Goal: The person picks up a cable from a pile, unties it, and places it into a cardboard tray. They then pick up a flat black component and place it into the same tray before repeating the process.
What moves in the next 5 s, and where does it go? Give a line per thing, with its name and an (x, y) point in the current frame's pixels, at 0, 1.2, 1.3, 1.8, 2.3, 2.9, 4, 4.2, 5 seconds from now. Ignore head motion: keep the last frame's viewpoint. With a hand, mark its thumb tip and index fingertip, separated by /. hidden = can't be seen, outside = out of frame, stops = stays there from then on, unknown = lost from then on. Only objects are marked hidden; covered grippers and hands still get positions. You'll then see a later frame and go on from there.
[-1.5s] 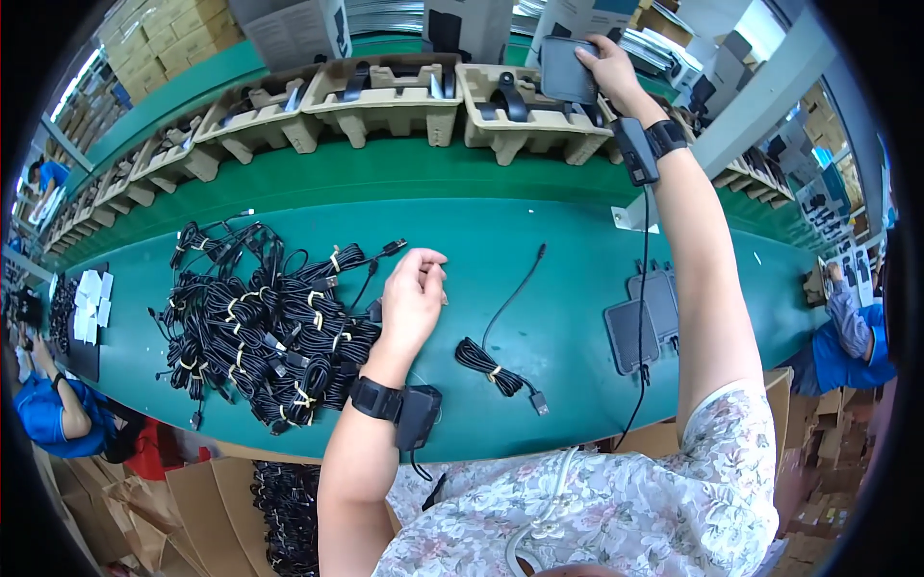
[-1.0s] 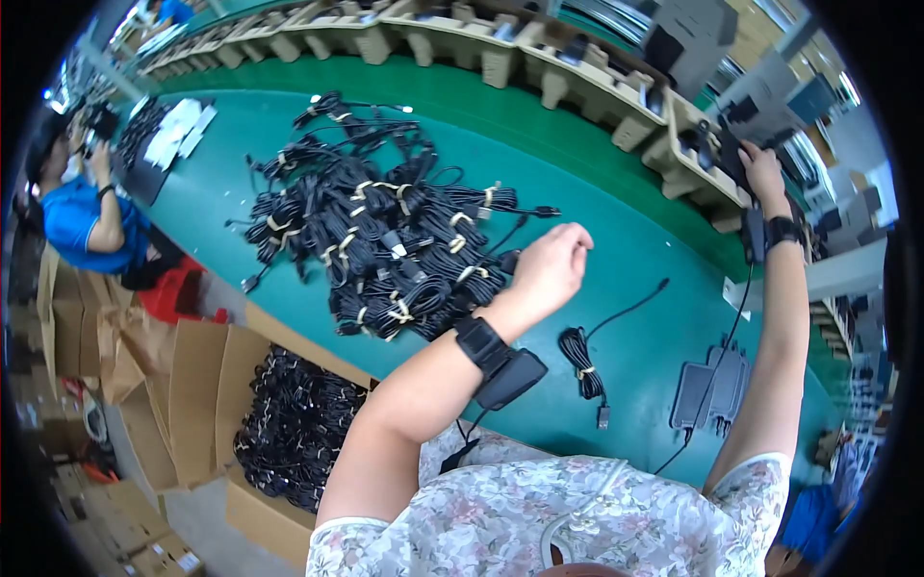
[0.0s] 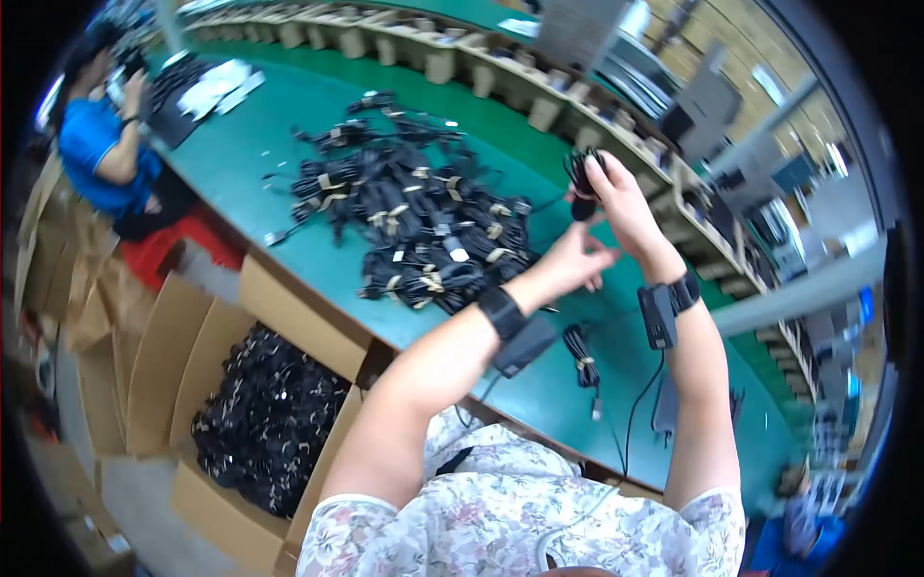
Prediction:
coiled black USB cable: (582, 182) (623, 301) (626, 303) (657, 263) (723, 204) hidden (737, 235) stops
coiled black USB cable: (580, 355) (580, 355) (580, 355) (580, 355) (580, 355) (580, 355) (577, 357) (576, 357) (587, 268)
flat black panel: (666, 408) (666, 408) (666, 408) (666, 408) (666, 408) (666, 408) (666, 408) (660, 391) (705, 190)
left hand: (616, 254)/(606, 225) (602, 270)/(602, 286) (604, 274)/(604, 286) (603, 279)/(600, 275) (592, 278)/(589, 270) (591, 275)/(590, 268) (579, 366)/(609, 339) (552, 377)/(598, 350) (591, 282)/(586, 263)
right hand: (589, 163)/(579, 171) (593, 305)/(600, 252) (598, 318)/(603, 266) (643, 285)/(648, 270) (723, 207)/(726, 207) (701, 199)/(713, 200) (717, 263)/(727, 249) (647, 390)/(684, 351) (721, 192)/(727, 190)

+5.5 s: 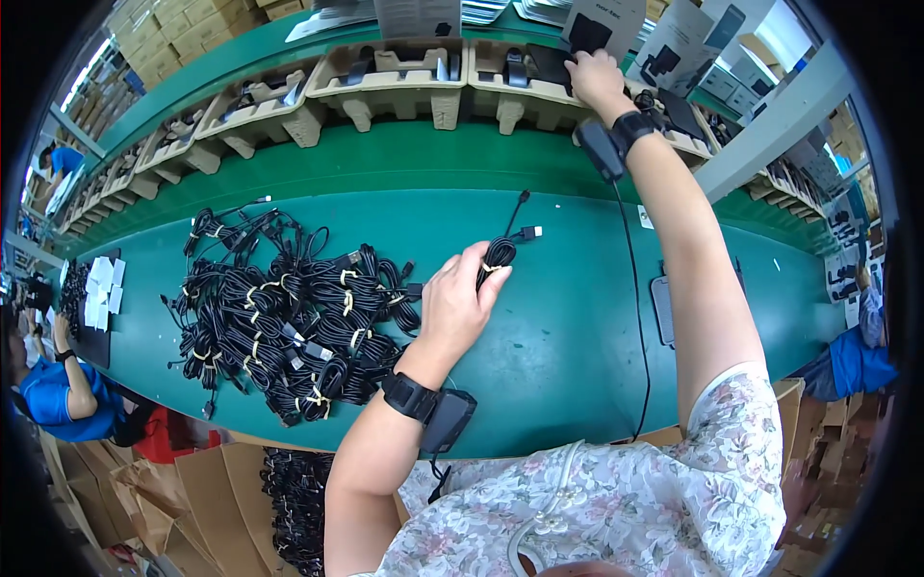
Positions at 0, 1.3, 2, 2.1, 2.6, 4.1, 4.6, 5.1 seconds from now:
coiled black USB cable: (495, 261) (445, 241) (446, 241) (452, 239) (553, 40) hidden hidden hidden
flat black panel: (552, 65) (580, 86) (580, 86) (580, 86) hidden hidden hidden hidden
flat black panel: hidden hidden hidden hidden hidden hidden (665, 298) (637, 277)
left hand: (504, 272)/(486, 249) (449, 238)/(453, 212) (440, 233)/(457, 219) (453, 238)/(469, 218) (488, 257)/(451, 222) (475, 259)/(458, 228) (465, 254)/(452, 227) (465, 254)/(457, 230)
right hand: (567, 58)/(576, 53) (503, 248)/(450, 223) (459, 277)/(449, 238) (466, 272)/(455, 234) (567, 53)/(558, 38) (548, 64)/(549, 62) (647, 221)/(649, 191) (653, 284)/(683, 256)

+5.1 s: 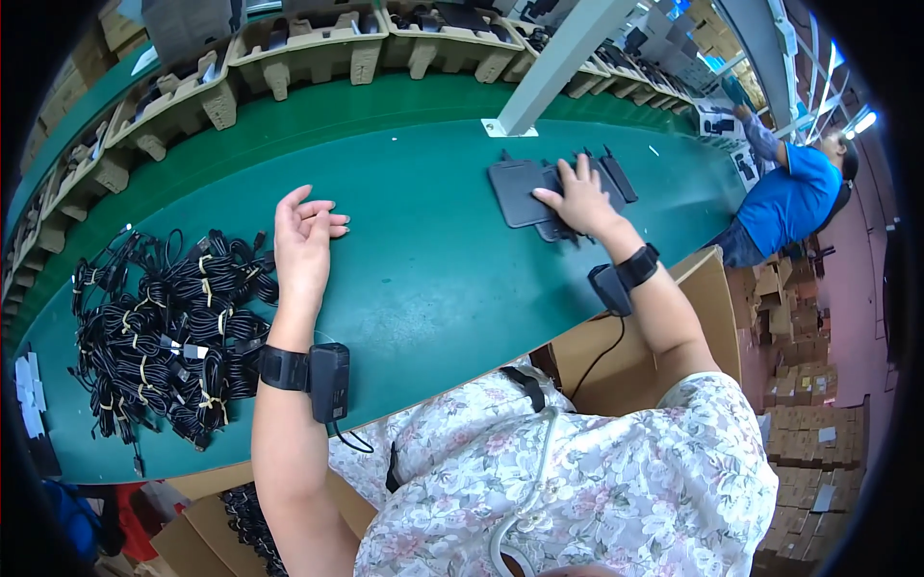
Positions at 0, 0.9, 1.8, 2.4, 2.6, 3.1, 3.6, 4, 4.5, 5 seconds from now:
flat black panel: hidden (433, 230) outside (376, 7) (377, 13) (377, 13) (377, 13) (377, 13) (377, 13) hidden
flat black panel: (518, 192) (371, 259) (396, 261) stops
flat black panel: hidden (412, 270) (405, 228) stops
flat black panel: hidden (417, 181) (392, 181) stops
flat black panel: hidden (460, 272) (452, 235) stops
coiled black USB cable: hidden hidden hidden hidden hidden (214, 268) (303, 106) (313, 169) (346, 213) (344, 3)
left hand: (322, 210)/(311, 189) (349, 220)/(334, 193) (319, 213)/(301, 190) (311, 217)/(301, 196) (332, 201)/(318, 177) (346, 186)/(331, 186) (307, 206)/(292, 192) (293, 182)/(335, 166) (330, 195)/(351, 214) (335, 208)/(328, 196)
right hand: (537, 195)/(564, 162) (397, 245)/(393, 197) outside (297, 45)/(294, 35) (205, 240)/(196, 216) (222, 281)/(211, 259) (324, 116)/(320, 100) (318, 165)/(319, 155) (371, 219)/(322, 187) outside

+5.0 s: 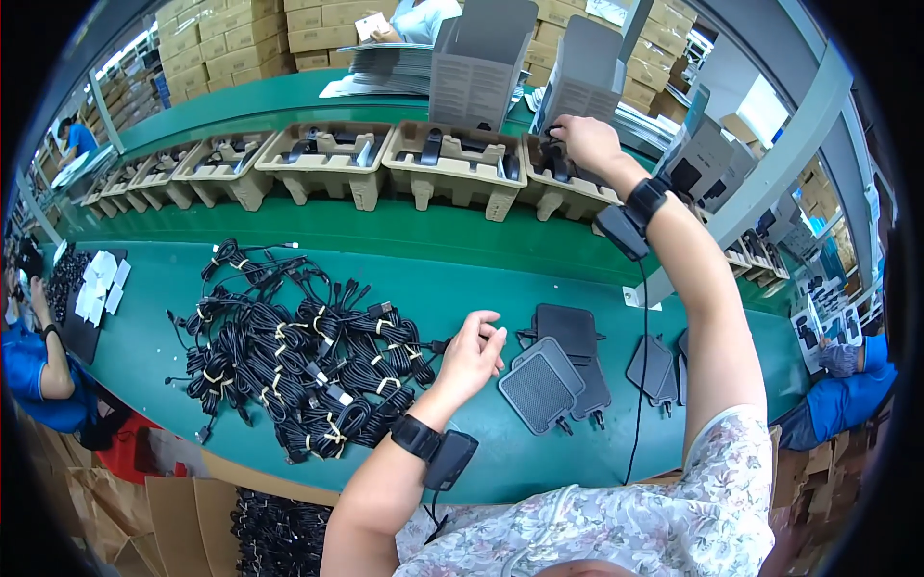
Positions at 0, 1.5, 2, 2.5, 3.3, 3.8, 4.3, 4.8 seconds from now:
flat black panel: (536, 392) (536, 392) (544, 416) (546, 404) (526, 146) (543, 160) (561, 176) (561, 176)
flat black panel: (556, 369) (556, 369) (556, 369) (539, 372) (543, 407) stops
coiled black USB cable: hidden hidden hidden hidden hidden hidden (335, 319) (352, 306)
left hand: (502, 333)/(497, 319) (495, 336)/(494, 324) (540, 400)/(531, 346) (528, 368)/(518, 346) (529, 363)/(518, 353) (543, 359)/(539, 346) (497, 337)/(516, 327) (517, 348)/(535, 337)
right hand: (553, 132)/(557, 127) (545, 160)/(554, 157) (548, 382)/(554, 343) (554, 428)/(550, 389) (534, 142)/(545, 140) (557, 158)/(567, 148) (331, 310)/(329, 289) (363, 311)/(346, 286)

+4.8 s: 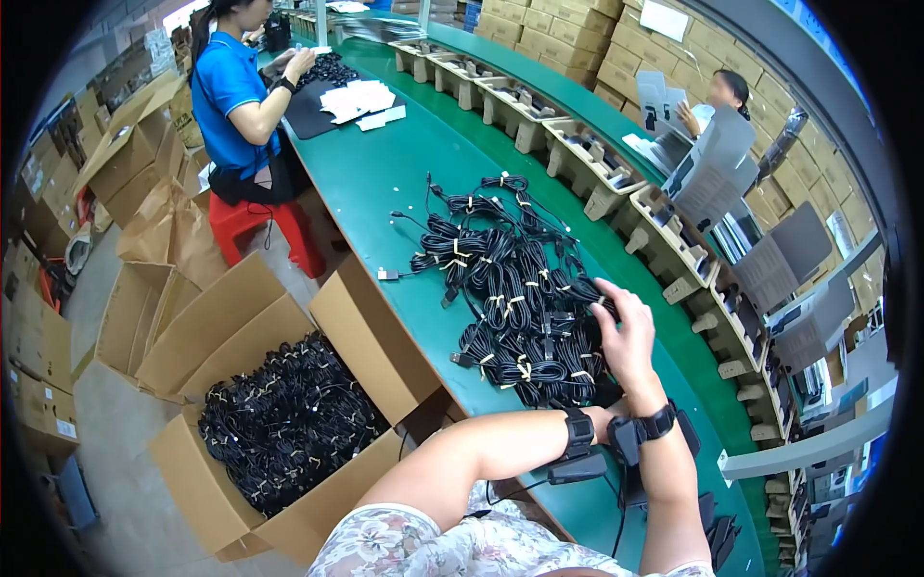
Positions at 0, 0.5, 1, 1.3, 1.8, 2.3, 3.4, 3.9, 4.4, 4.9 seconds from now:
coiled black USB cable: (598, 300) (716, 365) (696, 391) (709, 377) (641, 366) (662, 396) hidden hidden hidden hidden
left hand: (655, 415)/(670, 417) (671, 400)/(674, 387) (663, 386)/(665, 373) (667, 384)/(670, 400) (655, 374)/(651, 395) (659, 376)/(652, 396) (644, 373)/(644, 378) stops
right hand: (602, 309)/(606, 285) (717, 377)/(722, 359) (698, 412)/(706, 398) (711, 392)/(712, 381) (655, 391)/(659, 372) (669, 407)/(674, 388) (740, 289)/(740, 290) (729, 296)/(731, 296) (736, 303)/(741, 305) (725, 324)/(736, 310)

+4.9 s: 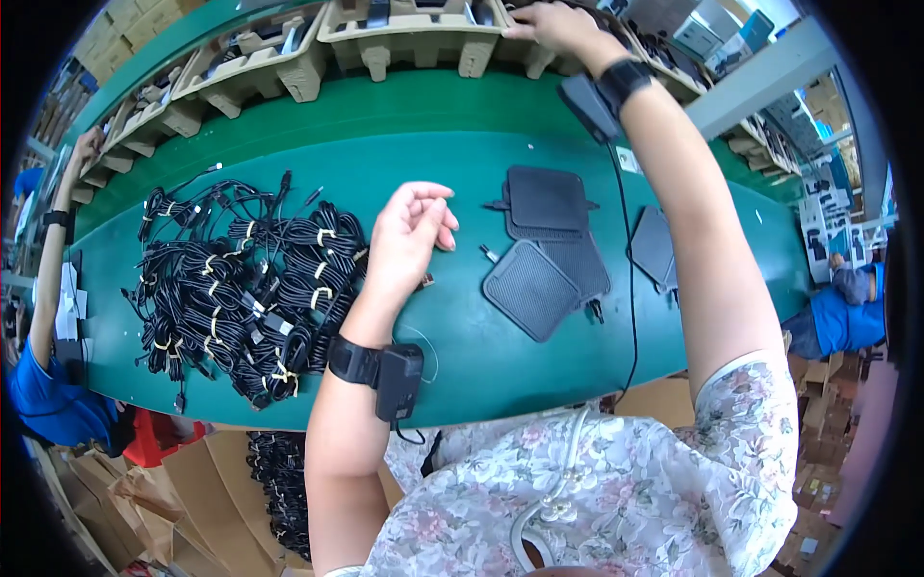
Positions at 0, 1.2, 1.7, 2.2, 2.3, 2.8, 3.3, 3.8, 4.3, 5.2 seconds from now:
flat black panel: (530, 290) (480, 182) outside outside outside (486, 3) stops
coiled black USB cable: hidden hidden hidden hidden hidden (321, 220) (437, 124) (469, 143) (463, 198) outside
left hand: (442, 204)/(447, 196) (453, 201)/(432, 200) (451, 210)/(412, 175) (450, 203)/(421, 173) (441, 208)/(415, 181) (462, 196)/(451, 165) (461, 199)/(427, 162) (440, 174)/(465, 164) (433, 170)/(457, 180) (444, 187)/(428, 180)
right hand: (511, 38)/(512, 14) (495, 152)/(488, 135) outside outside (358, 33)/(370, 20) (335, 242)/(302, 208) (457, 136)/(413, 100) (465, 156)/(461, 105) (469, 220)/(439, 180) outside

